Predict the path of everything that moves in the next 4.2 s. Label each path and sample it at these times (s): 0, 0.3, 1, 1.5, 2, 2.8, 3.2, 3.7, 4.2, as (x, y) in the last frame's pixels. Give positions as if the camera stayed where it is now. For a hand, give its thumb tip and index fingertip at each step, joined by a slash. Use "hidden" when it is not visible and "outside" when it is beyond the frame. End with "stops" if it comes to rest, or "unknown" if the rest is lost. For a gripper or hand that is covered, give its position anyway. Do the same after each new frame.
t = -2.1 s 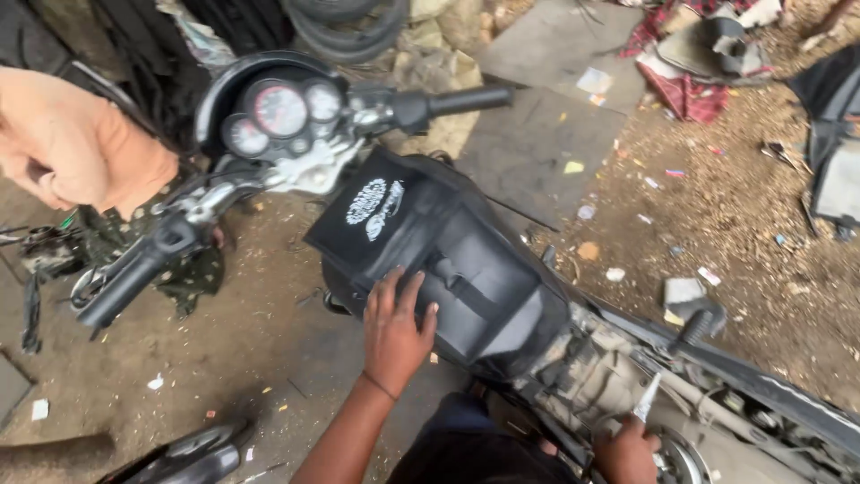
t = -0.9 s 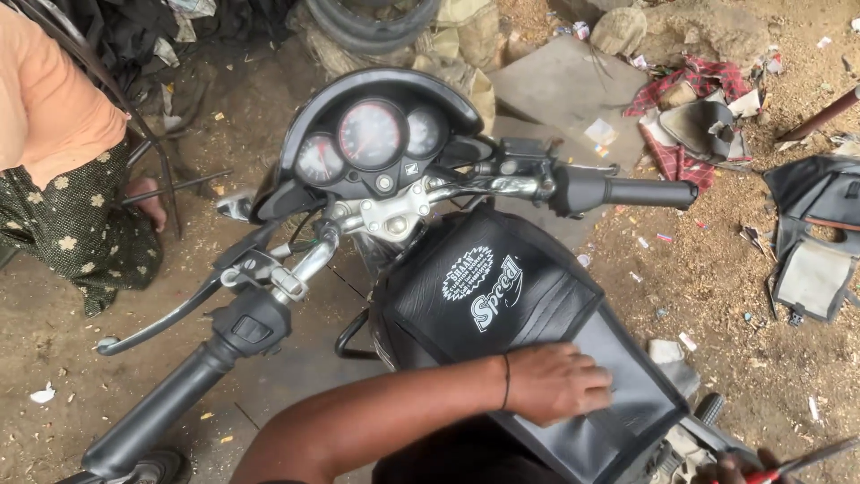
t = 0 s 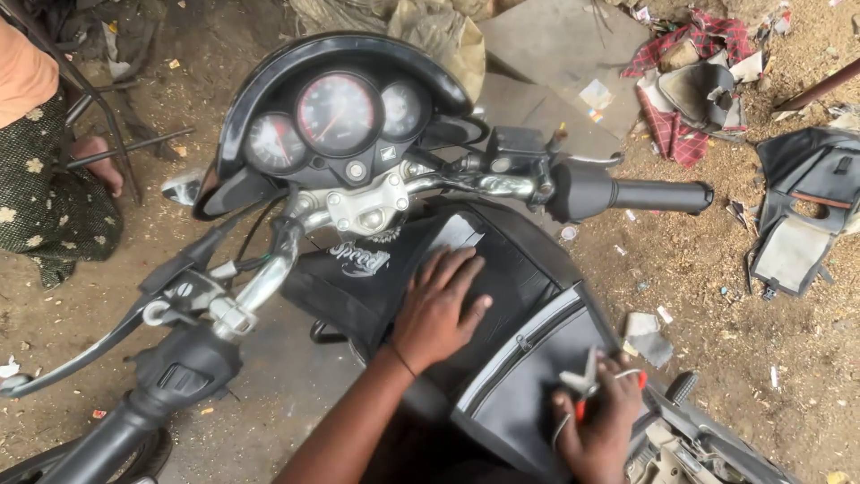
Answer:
red-handled scissors: (591, 390) (565, 411) (600, 405) (634, 393) (630, 448) (578, 435) (571, 440) (570, 432) (574, 412)
black tank cover with Speed logo: (490, 323) (501, 311) (492, 336) (508, 354) (492, 333) (478, 324) (486, 327) (484, 324) (484, 318)
left hand: (484, 296)/(476, 260) (484, 274)/(486, 248) (519, 291)/(530, 267) (569, 269)/(549, 260) (504, 426)/(508, 364) (482, 365)/(484, 329) (489, 353)/(476, 286) (491, 361)/(473, 279) (494, 359)/(463, 274)
right hand: (559, 391)/(602, 365) (536, 410)/(568, 381) (566, 409)/(613, 381) (608, 386)/(644, 380) (600, 451)/(621, 409) (536, 410)/(557, 446) (532, 404)/(548, 438) (539, 391)/(555, 439) (536, 380)/(565, 437)

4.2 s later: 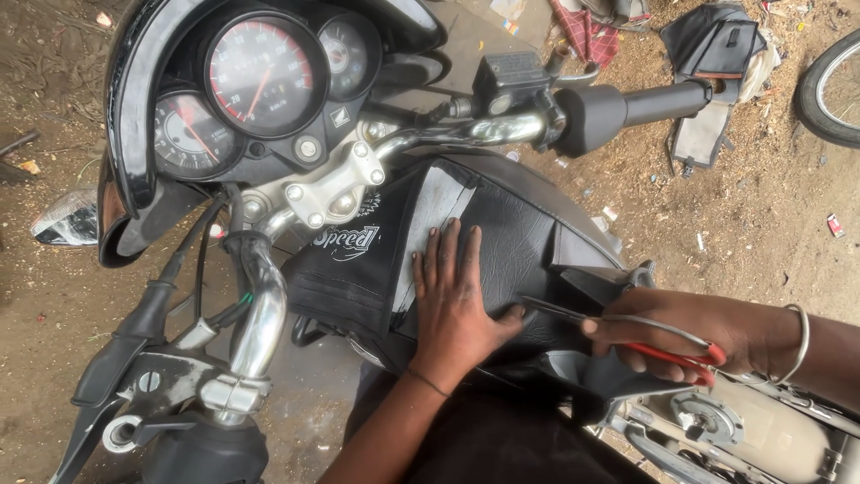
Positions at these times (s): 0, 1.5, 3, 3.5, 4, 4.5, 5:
red-handled scissors: (623, 339) (569, 306) (552, 294) (550, 300) (555, 293) (647, 345) (589, 377)
black tank cover with Speed logo: (504, 269) (501, 270) (481, 267) (484, 274) (510, 267) stops
left hand: (521, 308)/(469, 228) (513, 301)/(448, 253) (471, 290)/(454, 263) (480, 298)/(470, 272) (485, 292)/(478, 274) (526, 304)/(521, 281) (527, 277)/(523, 280)
right hand: (580, 319)/(614, 364) (529, 294)/(557, 327) (515, 298)/(545, 309) (509, 292)/(540, 312) (513, 288)/(538, 292) (625, 319)/(608, 360) (597, 330)/(568, 393)

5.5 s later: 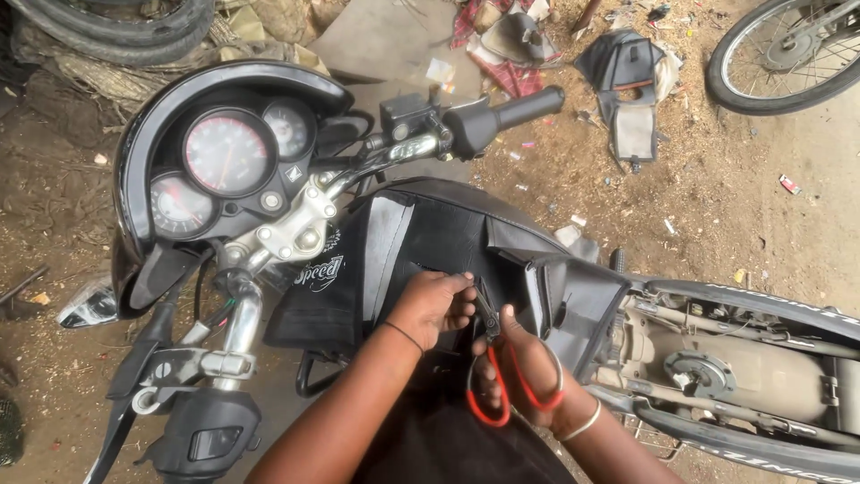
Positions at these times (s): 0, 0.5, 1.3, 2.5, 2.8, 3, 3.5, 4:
red-handled scissors: (500, 347) (491, 340) (524, 311) (489, 213) (493, 214) (489, 217) (491, 218) (472, 210)
black tank cover with Speed logo: (450, 276) (448, 273) (432, 249) (369, 251) (378, 257) (386, 260) (377, 254) (366, 248)
left hand: (469, 275)/(467, 288) (473, 279)/(466, 287) (469, 288)/(458, 295) (471, 291)/(476, 300) (480, 292)/(486, 298) (486, 297)/(490, 303) (480, 295)/(485, 296) (474, 287)/(479, 296)
right hand: (508, 306)/(477, 358) (516, 303)/(473, 343) (526, 261)/(510, 323) (470, 184)/(505, 234) (472, 183)/(515, 233) (465, 183)/(501, 225) (481, 202)/(501, 215) (468, 211)/(485, 222)

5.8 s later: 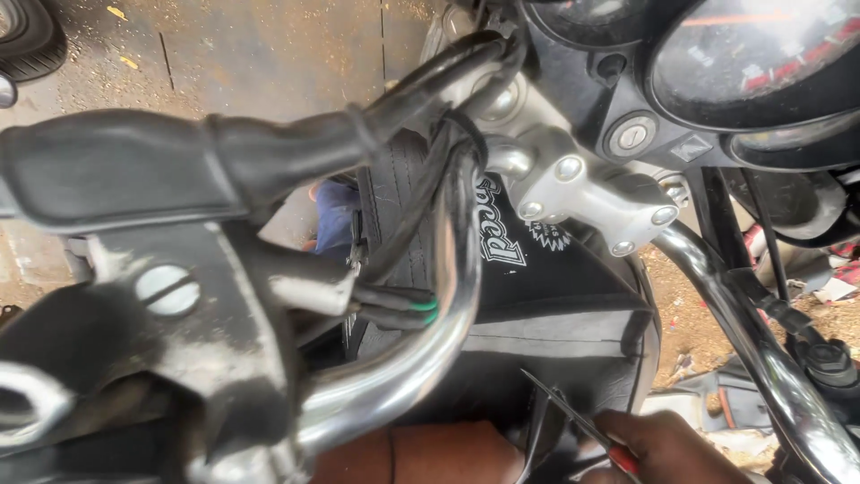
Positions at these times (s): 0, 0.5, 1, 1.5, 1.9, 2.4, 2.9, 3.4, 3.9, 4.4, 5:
red-handled scissors: (611, 450) outside outside outside outside outside outside outside outside outside outside
black tank cover with Speed logo: hidden (538, 448) (537, 470) (537, 470) (548, 436) (552, 406) (558, 420) (550, 419) (509, 414) (521, 416) (516, 436)
right hand: (597, 466)/(601, 447) outside outside outside outside outside outside outside outside outside (403, 475)/(478, 456)

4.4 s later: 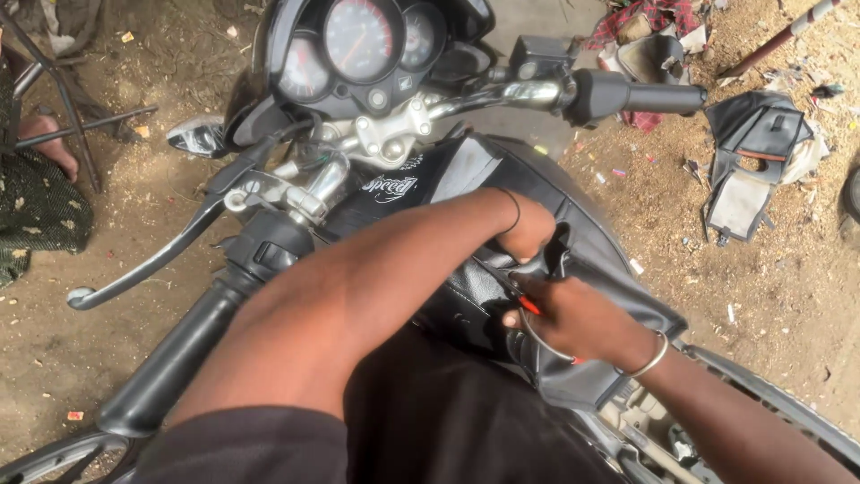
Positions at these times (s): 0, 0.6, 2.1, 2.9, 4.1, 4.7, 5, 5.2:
red-handled scissors: (527, 302) (482, 287) (427, 258) (405, 286) (673, 355) (673, 396) stops
black tank cover with Speed logo: (504, 255) (523, 270) (526, 259) (529, 250) stops
round metal fuel cap: hidden (714, 433) (714, 433) (714, 433) (714, 433) (724, 410) (825, 425) (751, 405)
black vinyl cutout piece: hidden hidden (512, 250) (574, 267) hidden hidden hidden hidden
left hand: (522, 256)/(528, 253) (520, 264)/(524, 262) (534, 254)/(537, 253) (626, 260)/(626, 256) unknown
right hand: (506, 323)/(522, 300) (444, 306)/(486, 280) (437, 246)/(470, 242) (432, 250)/(416, 264) (649, 370)/(657, 364) (718, 417)/(742, 418) (829, 441)/(835, 435) (762, 409)/(735, 385)

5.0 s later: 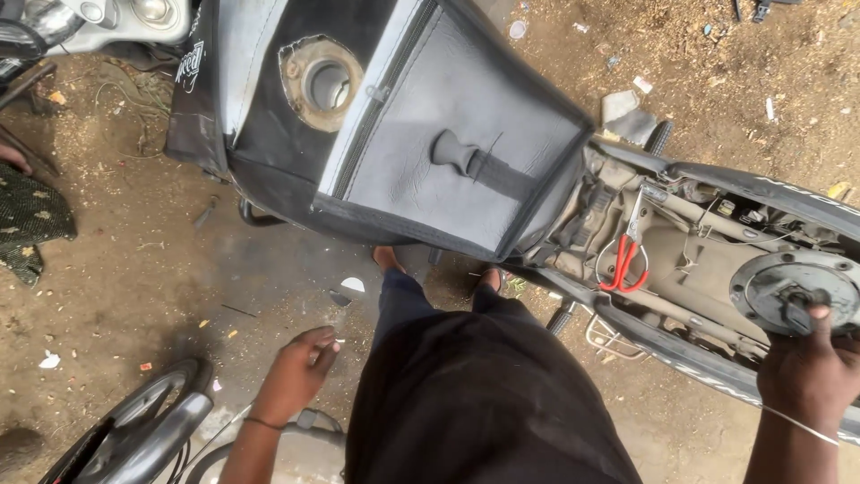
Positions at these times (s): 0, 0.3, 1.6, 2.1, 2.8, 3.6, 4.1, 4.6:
round metal fuel cap: (795, 292) (587, 284) (157, 31) (267, 109) (236, 95) (262, 91) (252, 85) (256, 85)
left hand: (337, 347)/(332, 329) (428, 312)/(442, 271) (364, 192)/(351, 160) (308, 135)/(315, 135) (281, 124)/(271, 97) (316, 170)/(281, 98) (314, 162)/(278, 89) (329, 157)/(272, 101)
right hand: (808, 310)/(825, 301) (631, 286)/(609, 259) (296, 35)/(288, 12) (308, 121)/(305, 115) (319, 124)/(297, 98) (342, 129)/(306, 101) (329, 121)/(305, 94) (346, 115)/(325, 70)

